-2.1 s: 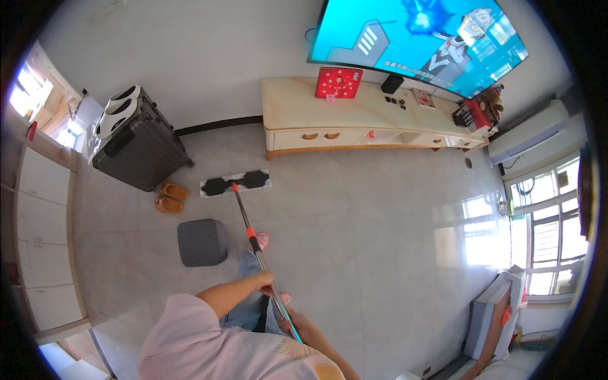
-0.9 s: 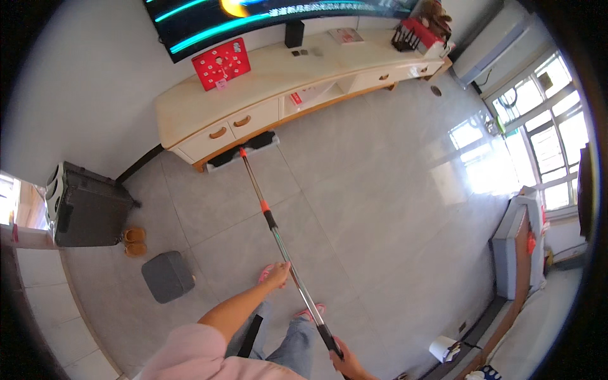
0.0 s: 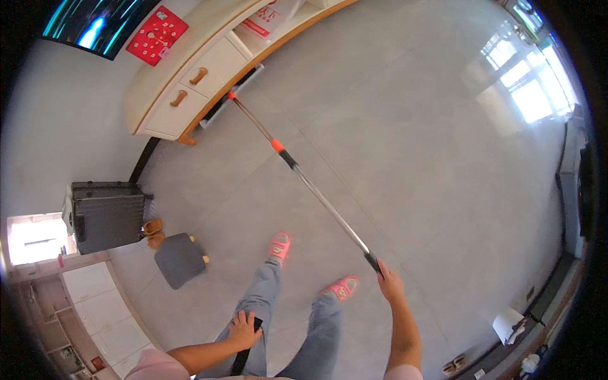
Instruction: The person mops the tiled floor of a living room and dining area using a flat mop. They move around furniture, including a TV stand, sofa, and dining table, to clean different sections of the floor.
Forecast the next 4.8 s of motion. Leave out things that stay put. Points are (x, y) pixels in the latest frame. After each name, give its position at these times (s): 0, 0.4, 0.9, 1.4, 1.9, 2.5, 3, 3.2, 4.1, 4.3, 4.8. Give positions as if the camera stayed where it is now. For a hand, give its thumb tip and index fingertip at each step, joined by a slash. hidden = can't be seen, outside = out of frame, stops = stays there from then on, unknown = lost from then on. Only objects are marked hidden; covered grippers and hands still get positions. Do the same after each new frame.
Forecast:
flat mop with metal pole and orange fittings: (287, 159) (358, 222) (313, 101) (372, 169) (415, 162) (388, 41) (454, 127) (445, 66) (487, 153) (482, 138) (472, 55)
left hand: (260, 331)/(250, 313) (264, 328)/(255, 310) (260, 330)/(250, 311) (275, 327)/(267, 309) (334, 322)/(332, 293) (380, 265)/(369, 238) (428, 250)/(407, 228) (434, 261)/(412, 243) (508, 174)/(500, 165) (505, 151)/(499, 144) (515, 106)/(503, 111)
right hand: (380, 276)/(381, 261) (416, 378)/(423, 367) (368, 215)/(373, 203) (428, 312)/(434, 302) (463, 323)/(470, 310) (455, 142)/(456, 134) (524, 265)/(525, 257) (521, 182)/(521, 170) (553, 274)/(550, 270) (550, 259)/(549, 258) (558, 157)/(554, 158)

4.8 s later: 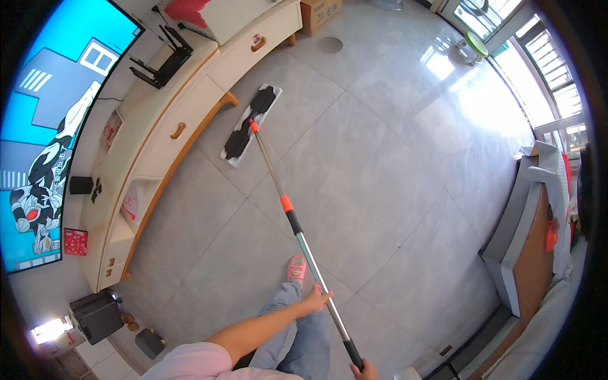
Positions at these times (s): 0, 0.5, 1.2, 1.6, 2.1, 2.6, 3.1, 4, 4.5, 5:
flat mop with metal pole and orange fittings: (294, 221) (332, 144) (314, 80) (355, 144) (344, 112) (393, 177) (394, 200) (414, 168) (428, 128) (424, 95)
small white ball: hidden hidden hidden (271, 71) (271, 71) (271, 71) (271, 71) (277, 253) (204, 46) (185, 14)
left hand: (331, 294)/(322, 288) (376, 221)/(370, 205) (320, 231)/(319, 232) (312, 225)/(314, 227) (313, 225)/(314, 226) (367, 237)/(367, 237) (364, 179)/(370, 166) (288, 252)/(274, 249) outside outside
right hand: (353, 365)/(361, 357) (419, 294)/(424, 284) (401, 177)/(400, 163) (468, 262)/(466, 249) (447, 230)/(446, 218) (498, 297)/(497, 290) (501, 283)/(502, 282) (520, 269)/(519, 263) (566, 210)/(565, 208) unknown

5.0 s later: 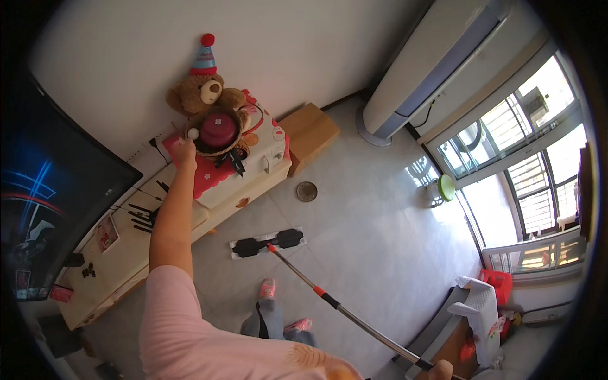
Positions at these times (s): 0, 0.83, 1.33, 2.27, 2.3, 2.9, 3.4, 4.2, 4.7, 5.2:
flat mop with metal pole and orange fittings: (332, 300) (383, 306) (361, 287) (444, 216) (445, 213) (442, 197) (435, 197) (446, 187) (442, 145) (425, 130)
left hand: (190, 137)/(187, 140) (385, 305)/(387, 308) (370, 292)/(371, 291) (448, 229)/(449, 230) (448, 224)/(449, 225) (437, 199)/(438, 201) (435, 202)/(436, 203) (456, 206)/(456, 209) (448, 160)/(450, 162) (439, 148)/(439, 152)
right hand: (434, 370)/(436, 368) (467, 341)/(466, 337) (433, 325)/(431, 314) (502, 248)/(500, 238) (502, 242)/(499, 231) (500, 201)/(495, 192) (496, 203)/(492, 194) (496, 227)/(493, 218) (498, 171)/(494, 162) (486, 160)/(480, 152)

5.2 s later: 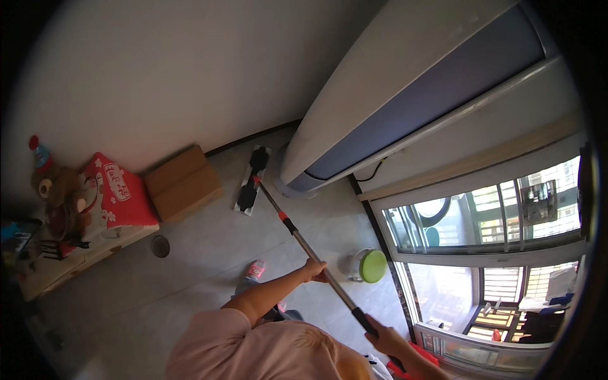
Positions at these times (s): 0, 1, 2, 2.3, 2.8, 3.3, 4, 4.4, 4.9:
flat mop with metal pole and orange fittings: (300, 239) (296, 190) (299, 228) (293, 225) (296, 244) (319, 297) (355, 323) (352, 304) (373, 305)
left hand: (327, 262)/(326, 266) (314, 201)/(307, 200) (302, 237)/(300, 240) (297, 233)/(294, 237) (306, 257)/(303, 264) (330, 313)/(329, 321) (348, 339)/(344, 343) (338, 327)/(332, 330) (355, 323)/(350, 324)
right hand: (367, 335)/(371, 315) (335, 262)/(335, 245) (318, 312)/(323, 287) (311, 305)/(315, 281) (333, 325)/(335, 301) (368, 373)/(367, 350) outside/(361, 379) outside/(352, 366) (357, 376)/(361, 364)

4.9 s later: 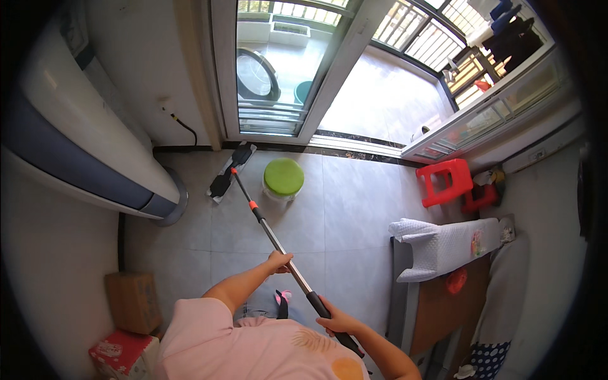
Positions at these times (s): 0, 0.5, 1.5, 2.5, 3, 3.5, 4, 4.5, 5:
flat mop with metal pole and orange fittings: (270, 235) (304, 294) (358, 253) (349, 305) (346, 330) (323, 332) (331, 309) (373, 293) (340, 241)
round stool with green seat and white legs: (283, 180) (283, 180) (283, 180) (253, 302) (251, 328) (236, 339) (218, 317) (183, 254) (183, 254)
left hand: (291, 256)/(289, 261) (335, 315)/(330, 324) (368, 267)/(367, 274) (334, 310)/(333, 305) (295, 340)/(295, 338) (332, 317)/(334, 316) (355, 308)/(361, 317) (399, 307)/(399, 315) (355, 264)/(353, 275)
right hand: (320, 322)/(323, 299) (383, 369)/(378, 348) (389, 332)/(396, 316) (427, 349)/(425, 328) (428, 359)/(418, 344) (384, 355)/(375, 340) (398, 344)/(391, 337) (435, 344)/(428, 338) (401, 300)/(393, 296)

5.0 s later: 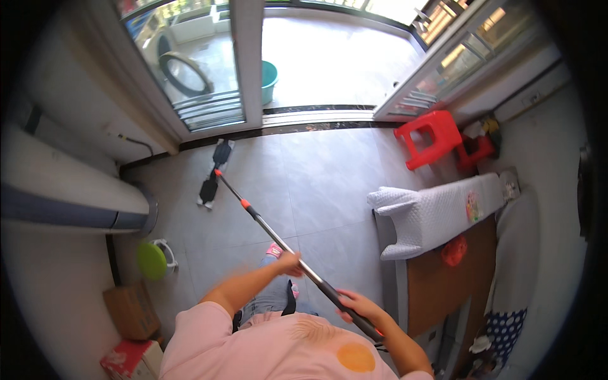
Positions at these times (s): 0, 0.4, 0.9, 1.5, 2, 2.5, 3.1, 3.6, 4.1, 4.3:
flat mop with metal pole and orange fittings: (270, 232) (346, 242) (399, 219) (423, 169) (454, 166) (469, 163) (481, 143) (492, 149) (490, 146) (491, 140)
left hand: (300, 253)/(301, 265) (361, 287)/(352, 300) (391, 253)/(387, 257) (410, 196)/(405, 200) (441, 203)/(434, 202) (458, 178)/(454, 183) (427, 116)/(425, 118) (426, 108)/(424, 109) (434, 118)/(429, 119) (439, 109)/(436, 110)
right hand: (342, 301)/(337, 293) (374, 345)/(371, 335) (412, 302)/(406, 308) (438, 218)/(433, 210) (485, 202)/(481, 188) (479, 169)/(472, 166) (473, 144)/(473, 145) (485, 147)/(484, 148) (482, 142)/(480, 143) (483, 131)/(482, 133)

